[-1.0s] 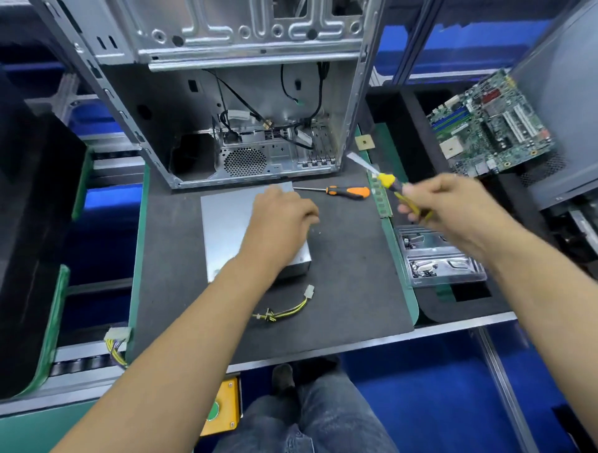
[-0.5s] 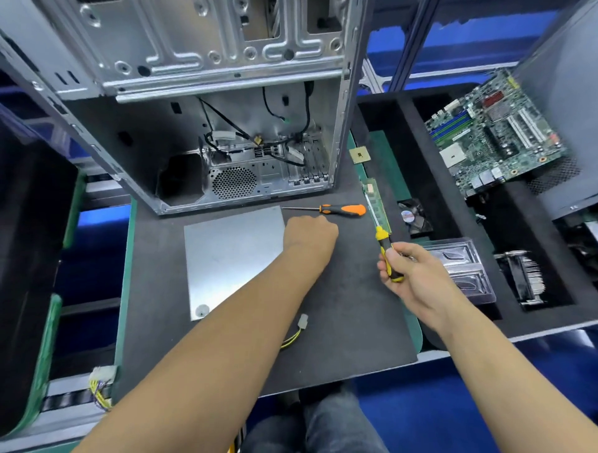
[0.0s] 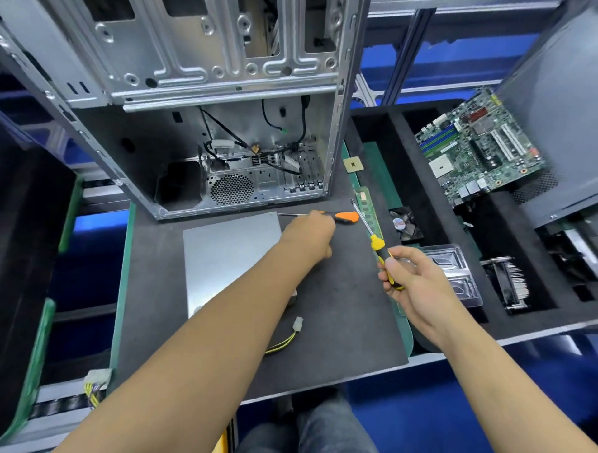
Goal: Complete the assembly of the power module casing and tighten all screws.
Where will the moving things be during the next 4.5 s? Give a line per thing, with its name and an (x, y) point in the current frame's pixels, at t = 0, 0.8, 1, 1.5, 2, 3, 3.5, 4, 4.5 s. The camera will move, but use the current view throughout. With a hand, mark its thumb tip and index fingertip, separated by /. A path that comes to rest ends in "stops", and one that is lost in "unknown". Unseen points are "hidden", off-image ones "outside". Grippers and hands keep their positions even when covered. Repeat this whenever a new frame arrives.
yellow and black screwdriver: (378, 246) (282, 257) (259, 260) (244, 235) (206, 257) (171, 284) (165, 299) (163, 294) (162, 289)
left hand: (319, 240)/(320, 235) (210, 250)/(220, 250) (206, 256)/(215, 256) (185, 286)/(188, 275) (197, 316)/(192, 287) (203, 313)/(192, 314) (202, 297)/(166, 273) (182, 292)/(158, 277) (182, 295)/(147, 246)
right hand: (384, 261)/(384, 253) (299, 256)/(286, 255) (270, 253)/(270, 245) (224, 228)/(230, 252) (183, 265)/(202, 275) (142, 317)/(170, 280) (137, 261)/(177, 257) (151, 275)/(155, 260) (145, 269)/(154, 262)

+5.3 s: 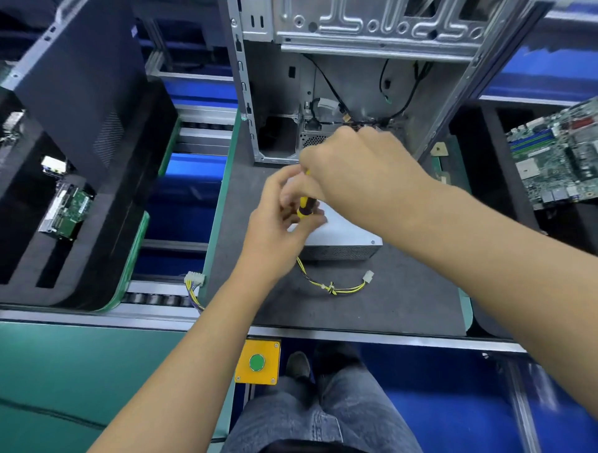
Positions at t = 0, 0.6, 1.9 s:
yellow and black screwdriver: (305, 207) (311, 214) (408, 237)
left hand: (325, 216)/(308, 170) (329, 221)/(317, 175) (280, 242)/(264, 223)
right hand: (298, 176)/(322, 171) (310, 181)/(324, 175) (405, 255)/(417, 257)

